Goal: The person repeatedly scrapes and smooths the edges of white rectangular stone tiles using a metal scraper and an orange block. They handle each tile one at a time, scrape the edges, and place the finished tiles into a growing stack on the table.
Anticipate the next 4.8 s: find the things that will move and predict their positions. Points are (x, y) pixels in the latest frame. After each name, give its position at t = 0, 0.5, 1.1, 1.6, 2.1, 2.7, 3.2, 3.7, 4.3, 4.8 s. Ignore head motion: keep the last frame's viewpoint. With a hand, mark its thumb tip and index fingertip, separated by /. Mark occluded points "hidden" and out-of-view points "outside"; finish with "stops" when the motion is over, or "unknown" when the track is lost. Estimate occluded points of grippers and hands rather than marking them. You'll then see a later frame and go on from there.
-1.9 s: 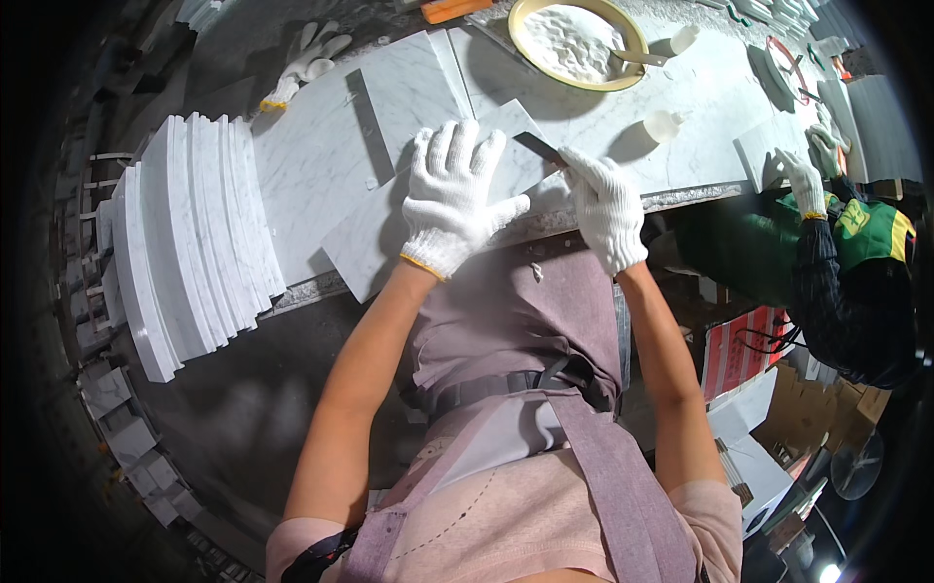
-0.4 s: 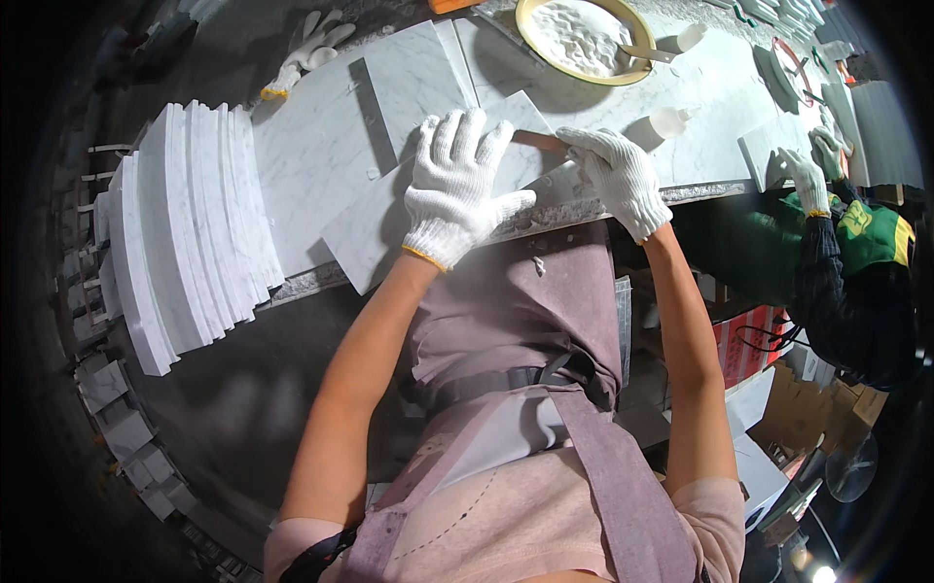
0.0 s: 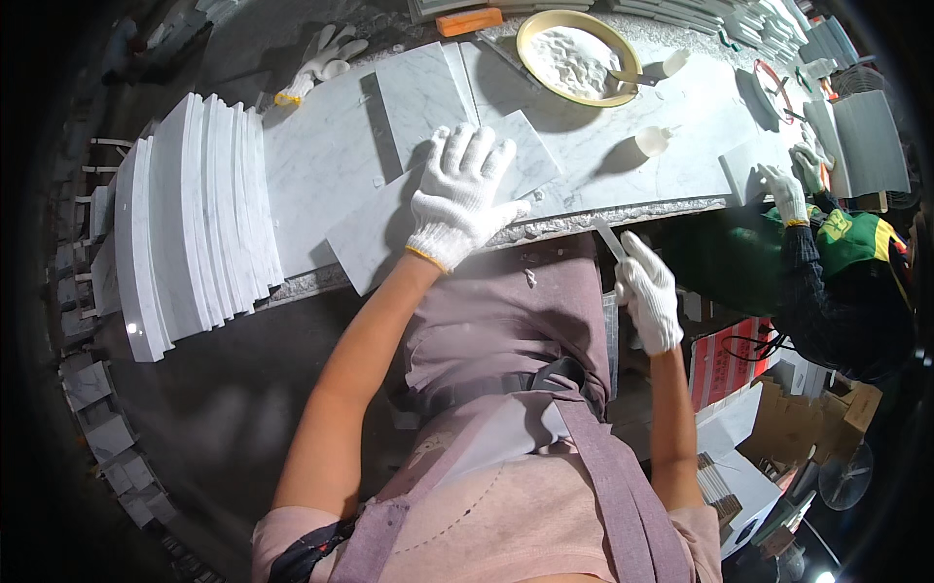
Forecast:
flat metal scraper blade: (611, 242) (544, 274) (539, 330) (614, 230) (568, 190) (561, 184) (558, 185) (555, 189) (612, 257) (595, 232)
left hand: (520, 208)/(509, 145) (536, 307)/(530, 285) (521, 330)/(514, 329) (520, 201)/(513, 134) (515, 221)/(525, 165) (512, 225)/(528, 168) (513, 224)/(527, 169) (513, 223)/(525, 170) (512, 237)/(522, 168) (448, 256)/(474, 181)
right hand: (624, 263)/(623, 241) (550, 317)/(559, 273) (547, 335)/(540, 329) (606, 261)/(610, 238) (578, 235)/(572, 180) (573, 228)/(563, 174) (572, 231)/(564, 176) (563, 223)/(552, 193) (609, 282)/(602, 268) (592, 261)/(588, 235)

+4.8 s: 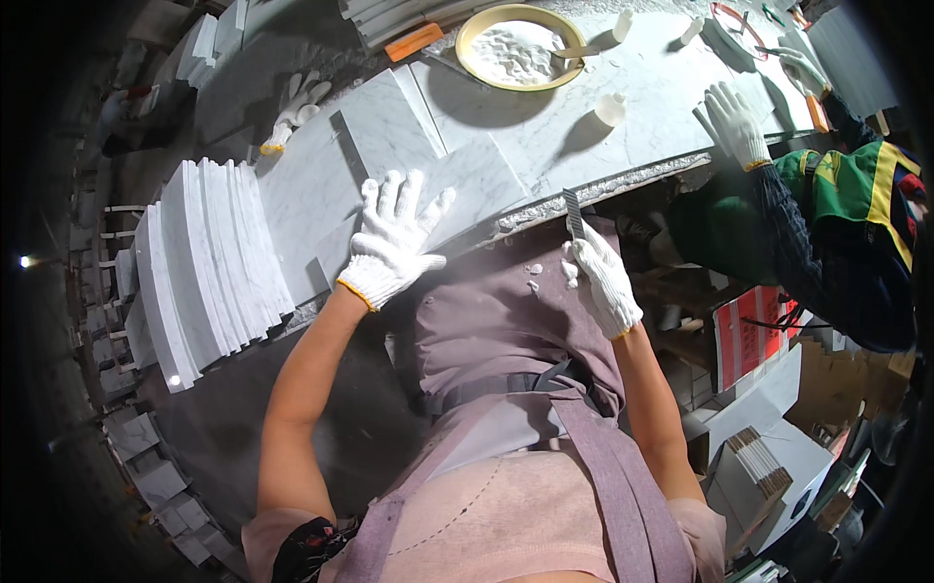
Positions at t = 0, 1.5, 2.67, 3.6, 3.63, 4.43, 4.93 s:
white rectangular marble tile: (419, 222) (392, 221) (393, 212) (400, 214) (401, 214) (411, 166) (435, 194)
flat metal scraper blade: (574, 214) (495, 159) (574, 155) (474, 188) (479, 189) (629, 179) (523, 198)
left hand: (437, 263)/(445, 189) (363, 221)/(400, 184) (379, 197)/(408, 177) (396, 196)/(409, 182) (395, 195)/(408, 182) (435, 150)/(428, 136) (489, 174)/(472, 174)
right hand: (573, 243)/(570, 219) (498, 181)/(491, 163) (574, 189)/(575, 154) (493, 168)/(467, 164) (499, 169)/(473, 164) (640, 207)/(629, 179) (556, 208)/(540, 183)

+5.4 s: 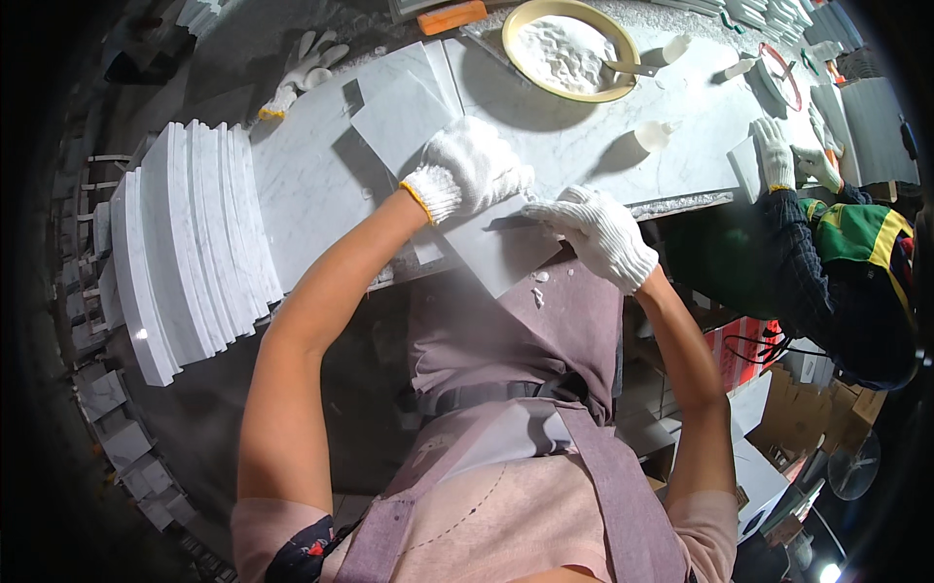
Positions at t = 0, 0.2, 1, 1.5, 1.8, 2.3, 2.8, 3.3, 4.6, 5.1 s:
white rectangular marble tile: (452, 187) (453, 185) (455, 185) (451, 163) (418, 207) (434, 204) (445, 208) (446, 211) (459, 216) (453, 237)
flat metal scraper blade: (514, 222) (538, 237) (554, 303) (617, 270) (565, 226) (561, 201) (603, 277) hidden (491, 237) (465, 255)
left hand: (527, 175)/(498, 176) (530, 174)/(500, 176) (529, 173)/(502, 174) (496, 143)/(484, 132) (456, 222)/(457, 176) (444, 238)/(459, 201) (487, 258)/(492, 210) (476, 298)/(482, 271) (440, 245)/(399, 195) (432, 264)/(399, 249)
right hand: (565, 230)/(536, 214) (567, 250)/(539, 231) (592, 306)/(572, 286) (614, 312)/(610, 283) (565, 279)/(562, 238) (565, 257)/(549, 213) (594, 311)/(588, 287) (550, 293)/(546, 276) (503, 274)/(500, 254) (474, 289)/(466, 268)

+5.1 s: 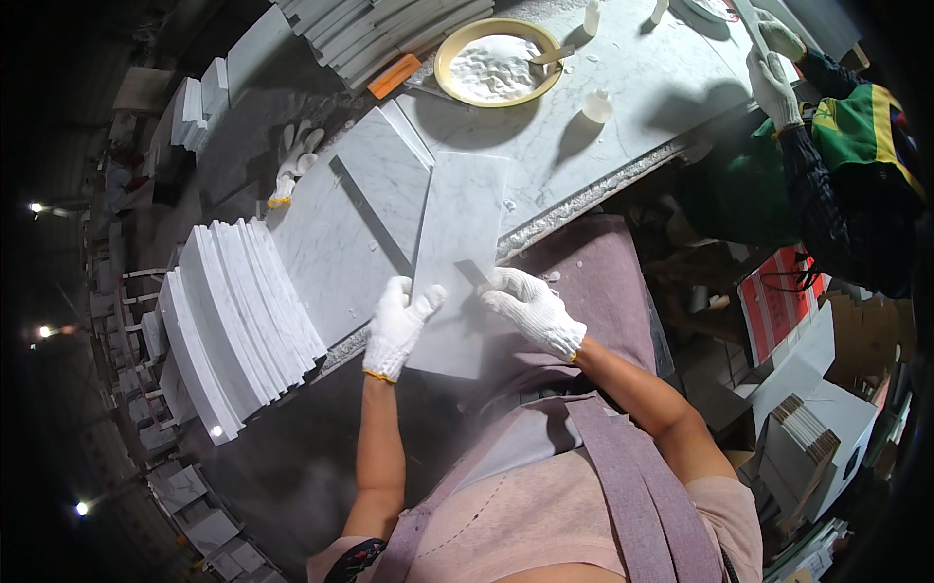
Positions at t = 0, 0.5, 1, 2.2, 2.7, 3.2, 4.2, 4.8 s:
white rectangular marble tile: (458, 262) (469, 265) (471, 266) (476, 264) (480, 266) (494, 270) (480, 283) (471, 283)
flat metal scraper blade: (474, 275) (488, 270) (523, 297) (523, 80) (514, 95) stops
orange sanding block: (394, 76) (394, 76) (394, 76) (394, 76) (394, 76) (395, 81) (584, 315) (526, 319)
left hand: (444, 290)/(417, 287) (472, 301)/(449, 302) (465, 304)/(461, 311) (460, 298)/(467, 288) (468, 304)/(478, 297) (488, 317)/(494, 311) (471, 322)/(478, 309) (429, 268)/(412, 265)
right hand: (483, 300)/(475, 286) (499, 292)/(493, 281) (531, 318)/(524, 314) (543, 73)/(539, 68) (512, 87)/(508, 70) (394, 80)/(389, 70) (584, 341)/(574, 301) (527, 345)/(509, 310)

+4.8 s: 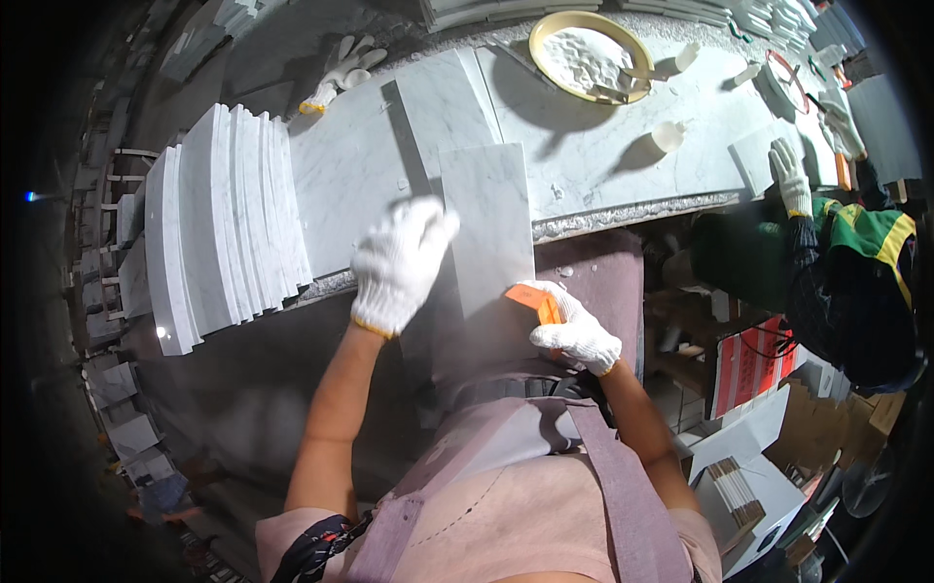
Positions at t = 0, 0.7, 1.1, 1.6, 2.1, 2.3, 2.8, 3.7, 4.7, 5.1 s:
white rectangular marble tile: (492, 255) (493, 264) (486, 278) (497, 289) (500, 287) (492, 286) (495, 289) (482, 281) (516, 210) (384, 225)
orange sanding block: (536, 308) (552, 234) (550, 219) (597, 200) (543, 215) (571, 215) (558, 226) (561, 156) (570, 165) (570, 165)
left hand: (463, 226)/(441, 218) (497, 174)/(487, 169) (491, 199)/(489, 189) (497, 248)/(506, 207) (483, 230)/(499, 201) (478, 235)/(496, 209) (482, 234)/(495, 208) (473, 231)/(468, 202) (475, 315)/(466, 292) (354, 350)/(367, 320)
right hand: (532, 334)/(519, 293) (548, 231)/(574, 187) (529, 240)/(571, 187) (596, 235)/(593, 152) (556, 254)/(510, 178) (555, 252)/(519, 179) (571, 262)/(530, 188) (554, 176)/(547, 124) (521, 249)/(515, 242) (417, 286)/(414, 277)

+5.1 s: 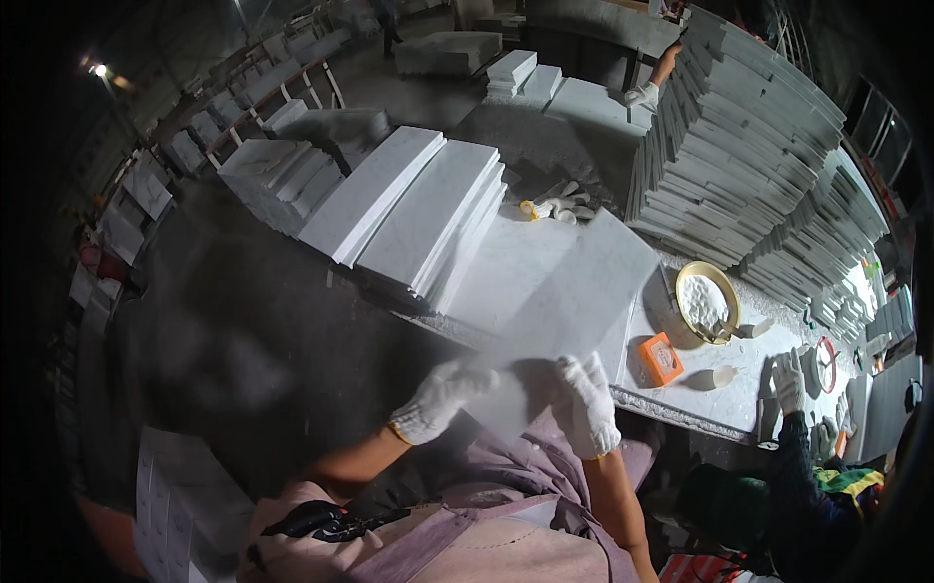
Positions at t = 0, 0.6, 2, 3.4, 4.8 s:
white rectangular marble tile: (562, 321) (440, 202) (460, 204) stops
orange sanding block: (660, 359) (660, 359) (660, 359) (564, 283) (568, 282)
left hand: (487, 375)/(494, 367) (386, 215)/(396, 222) (613, 287)/(620, 259) (595, 327)/(607, 289) (600, 346)/(604, 346)
right hand: (568, 366)/(561, 361) (574, 439)/(560, 427) (618, 472)/(609, 473) (617, 464)/(611, 462) (618, 458)/(608, 458)

